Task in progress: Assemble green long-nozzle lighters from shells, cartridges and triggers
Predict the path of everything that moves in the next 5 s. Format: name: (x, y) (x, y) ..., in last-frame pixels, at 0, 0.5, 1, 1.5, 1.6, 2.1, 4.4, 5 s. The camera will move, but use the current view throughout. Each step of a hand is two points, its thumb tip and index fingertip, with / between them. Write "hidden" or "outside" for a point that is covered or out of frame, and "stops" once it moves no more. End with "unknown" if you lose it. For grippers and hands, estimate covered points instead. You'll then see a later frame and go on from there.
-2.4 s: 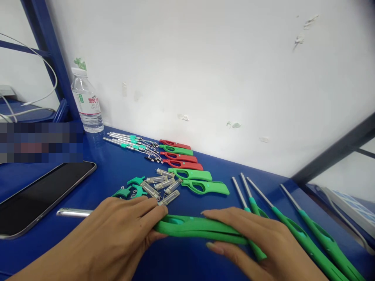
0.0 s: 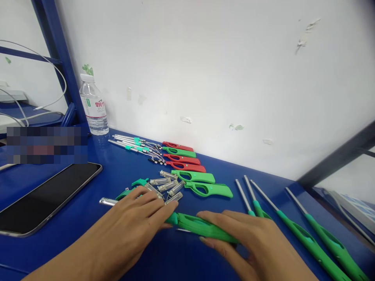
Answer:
green long-nozzle lighter: (187, 223) (195, 235) (200, 242) (184, 223) (184, 226) (188, 233) (174, 256) (174, 256)
small screwdriver with purple-red handle: (186, 231) (186, 231) (186, 231) (186, 231) hidden hidden (213, 236) (217, 206)
left hand: (169, 211)/(180, 207) (157, 226)/(190, 223) (182, 235)/(195, 236) (173, 224)/(186, 216) (173, 226)/(177, 230) (182, 247)/(197, 213) (139, 208)/(146, 217) (141, 205)/(149, 213)

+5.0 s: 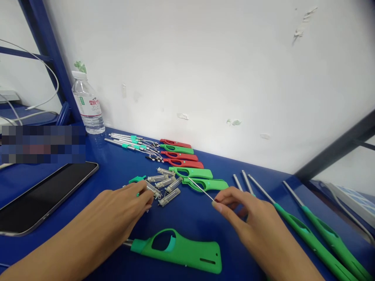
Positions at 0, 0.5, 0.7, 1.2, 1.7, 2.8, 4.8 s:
small screwdriver with purple-red handle: (213, 201) (211, 203) (211, 199) (213, 198) (210, 202) (211, 204) (261, 240)
left hand: (137, 203)/(146, 210) (129, 207)/(145, 214) (139, 205)/(146, 210) (142, 203)/(147, 209) (145, 201)/(151, 208) (150, 204)/(176, 210) unknown
right hand: (215, 202)/(213, 206) (213, 203)/(212, 208) (213, 200)/(212, 206) (215, 198)/(210, 201) (215, 200)/(209, 202) (216, 202)/(211, 206) (252, 252)/(236, 210)

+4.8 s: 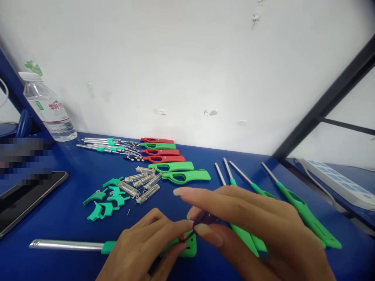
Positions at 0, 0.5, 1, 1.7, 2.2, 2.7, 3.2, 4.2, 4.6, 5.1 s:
green long-nozzle lighter: hidden (130, 240) (116, 245) (104, 245) stops
small screwdriver with purple-red handle: (199, 221) (216, 218) (193, 208) (181, 212) (176, 213) (184, 214) (182, 216) (180, 220) (183, 219) (183, 215)
right hand: (191, 234)/(176, 196) (211, 210)/(191, 189) (184, 206)/(168, 197) (176, 199)/(167, 197) (177, 199)/(164, 193) (169, 215)/(171, 226) (173, 197)/(192, 217) (182, 200)/(169, 228) (172, 216)/(182, 212) (172, 200)/(196, 211)

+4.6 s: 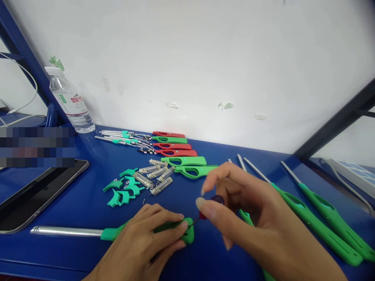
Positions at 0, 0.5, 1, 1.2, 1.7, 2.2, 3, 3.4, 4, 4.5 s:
small screwdriver with purple-red handle: (203, 213) (203, 209) (201, 214) (204, 209) (201, 214) (211, 230) (200, 215) (200, 217) (204, 223) (204, 218)
right hand: (192, 209)/(202, 206) (191, 192)/(216, 206) (200, 190)/(185, 212) (193, 191)/(214, 206) (195, 193)/(189, 213) (196, 222)/(190, 242) (199, 197)/(185, 216) (187, 208)/(212, 214) (184, 220)/(208, 224) (183, 225)/(190, 226)

